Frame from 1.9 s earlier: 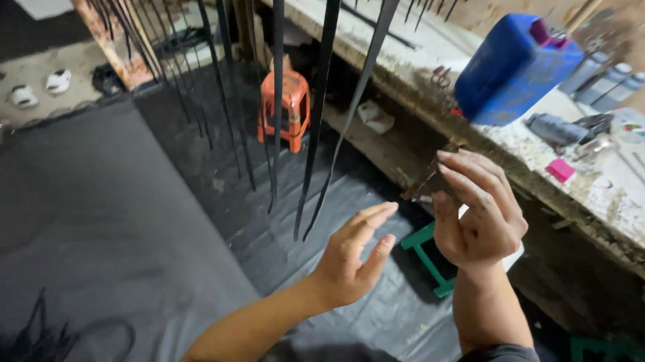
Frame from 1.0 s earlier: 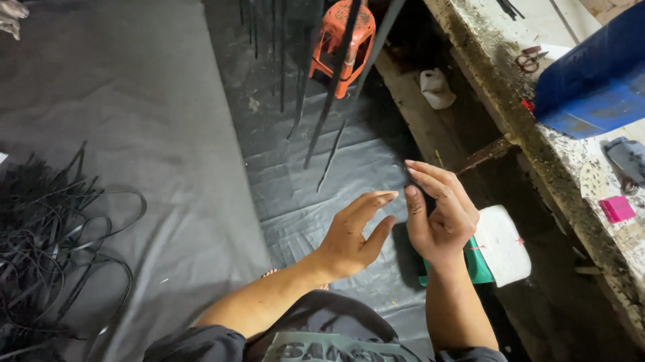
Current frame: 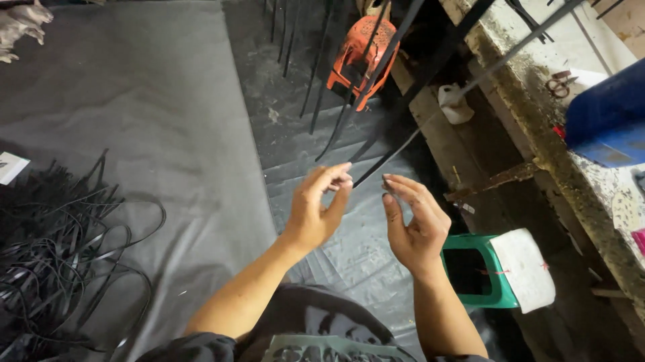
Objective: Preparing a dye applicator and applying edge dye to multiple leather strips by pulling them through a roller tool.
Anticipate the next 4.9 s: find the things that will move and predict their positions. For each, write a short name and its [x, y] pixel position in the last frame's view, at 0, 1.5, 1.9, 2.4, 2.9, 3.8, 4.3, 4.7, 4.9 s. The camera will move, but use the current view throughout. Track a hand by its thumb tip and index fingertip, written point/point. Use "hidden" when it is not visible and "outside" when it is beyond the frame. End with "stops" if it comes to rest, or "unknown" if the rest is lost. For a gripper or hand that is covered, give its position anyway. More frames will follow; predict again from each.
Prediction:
left hand: [349, 184]/[351, 167] [348, 99]/[356, 100] [337, 105]/[342, 108] [324, 98]/[327, 103] [328, 98]/[334, 98] [346, 172]/[345, 174] [455, 248]/[451, 248] [539, 220]/[527, 222] [571, 194]/[555, 197]
right hand: [388, 190]/[387, 185] [364, 121]/[365, 111] [354, 123]/[354, 122] [358, 130]/[359, 130] [355, 127]/[354, 128] [351, 197]/[352, 188] [485, 257]/[480, 252] [545, 239]/[540, 242] [567, 218]/[559, 224]

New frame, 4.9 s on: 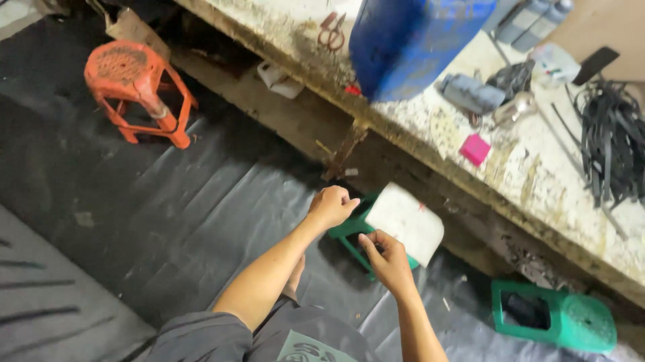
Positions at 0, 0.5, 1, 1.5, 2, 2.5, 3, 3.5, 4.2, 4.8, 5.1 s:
left hand: [357, 202]/[348, 209] [341, 117]/[342, 126] [319, 41]/[322, 47] outside outside outside outside outside outside outside outside
right hand: [362, 239]/[360, 247] [366, 122]/[365, 127] [340, 33]/[338, 43] outside outside outside outside outside outside outside outside

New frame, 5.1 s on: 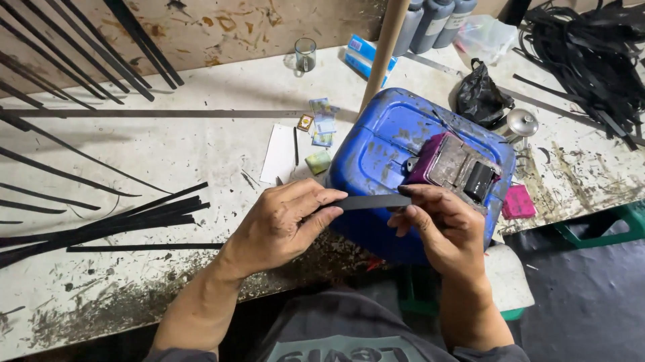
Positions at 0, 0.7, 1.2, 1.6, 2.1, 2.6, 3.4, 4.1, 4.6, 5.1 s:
black leather strip: [207, 246] [372, 190] [386, 181] [281, 139] [299, 201] [400, 99] [390, 108] [324, 184] [460, 162] [383, 124]
left hand: [338, 210]/[346, 200] [349, 181]/[349, 196] [359, 172]/[355, 192] [416, 176]/[408, 175] [477, 148]/[453, 144] [492, 143]/[489, 155] [497, 157]/[488, 166] [463, 155]/[451, 147] [448, 155]/[451, 150] [462, 166]/[461, 166]
right hand: [405, 206]/[403, 190] [416, 191]/[408, 194] [431, 184]/[426, 171] [456, 186]/[449, 179] [480, 171]/[486, 171] [492, 168]/[499, 178] [501, 179]/[495, 183] [485, 172]/[486, 170] [477, 173]/[482, 177] [494, 186]/[503, 189]

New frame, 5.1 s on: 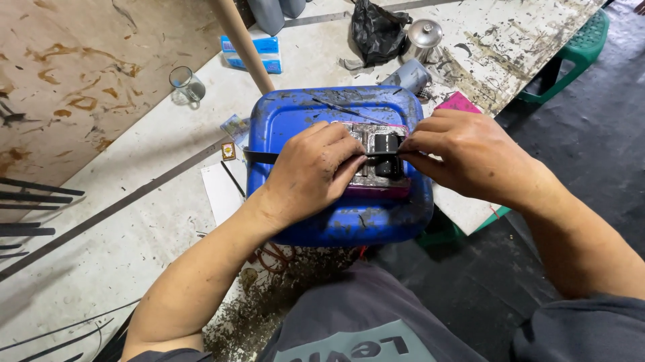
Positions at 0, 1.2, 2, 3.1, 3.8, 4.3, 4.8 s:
black leather strip: [262, 158] [267, 155] [269, 152] [401, 156] [389, 154] [397, 156] [403, 154]
left hand: [361, 156]/[360, 155] [376, 154]/[370, 157] [374, 156]/[367, 160] [375, 156]/[366, 159] [375, 157]/[371, 158] [375, 156]/[371, 157] [373, 157]/[373, 153]
right hand: [403, 156]/[413, 154] [394, 153]/[402, 154] [433, 158]/[444, 158] [431, 155]/[438, 156] [404, 162]/[406, 152] [412, 161]/[415, 152] [420, 160]/[426, 154]

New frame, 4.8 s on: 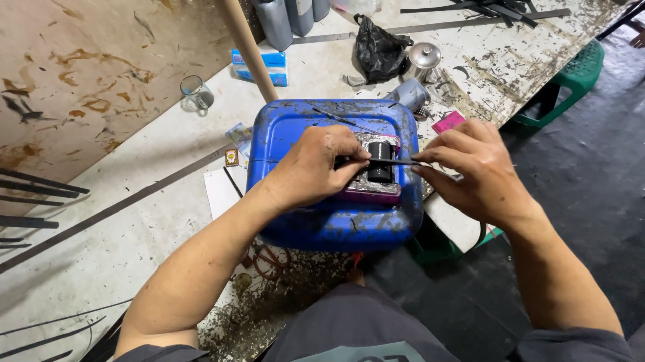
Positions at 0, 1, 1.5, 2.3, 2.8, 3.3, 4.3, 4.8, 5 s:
black leather strip: [395, 162] [399, 161] [404, 165] [382, 163] [381, 164] [450, 228] [475, 241] [469, 238] [447, 229]
right hand: [411, 168]/[416, 163] [420, 165]/[424, 165] [428, 168]/[439, 169] [388, 168]/[393, 164] [389, 166]/[395, 163] [391, 170]/[399, 161] [413, 172]/[418, 164] [411, 175]/[420, 167] [392, 167]/[404, 167]

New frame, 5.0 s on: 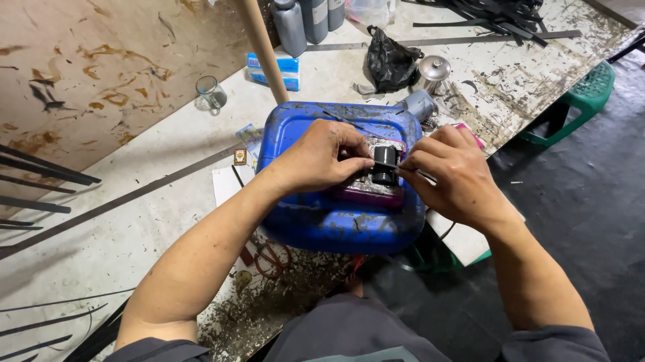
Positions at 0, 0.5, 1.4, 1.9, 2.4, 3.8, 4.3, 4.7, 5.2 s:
black leather strip: [446, 232] [445, 230] [428, 216] [446, 225] [452, 234] [476, 243] [469, 246] [471, 274] [409, 299]
left hand: [373, 163]/[368, 164] [370, 163]/[373, 164] [374, 162]/[371, 165] [376, 162]/[374, 167] [394, 152]/[395, 160] [428, 156]/[420, 162] [429, 161]/[432, 166] [422, 174]/[443, 174] [401, 273]/[391, 272]
right hand: [396, 169]/[407, 170] [401, 165]/[409, 169] [398, 172]/[405, 165] [425, 170]/[443, 176] [451, 176]/[459, 182] [476, 168]/[506, 186] [478, 168]/[502, 191] [502, 203]/[536, 231] [432, 268]/[440, 275]

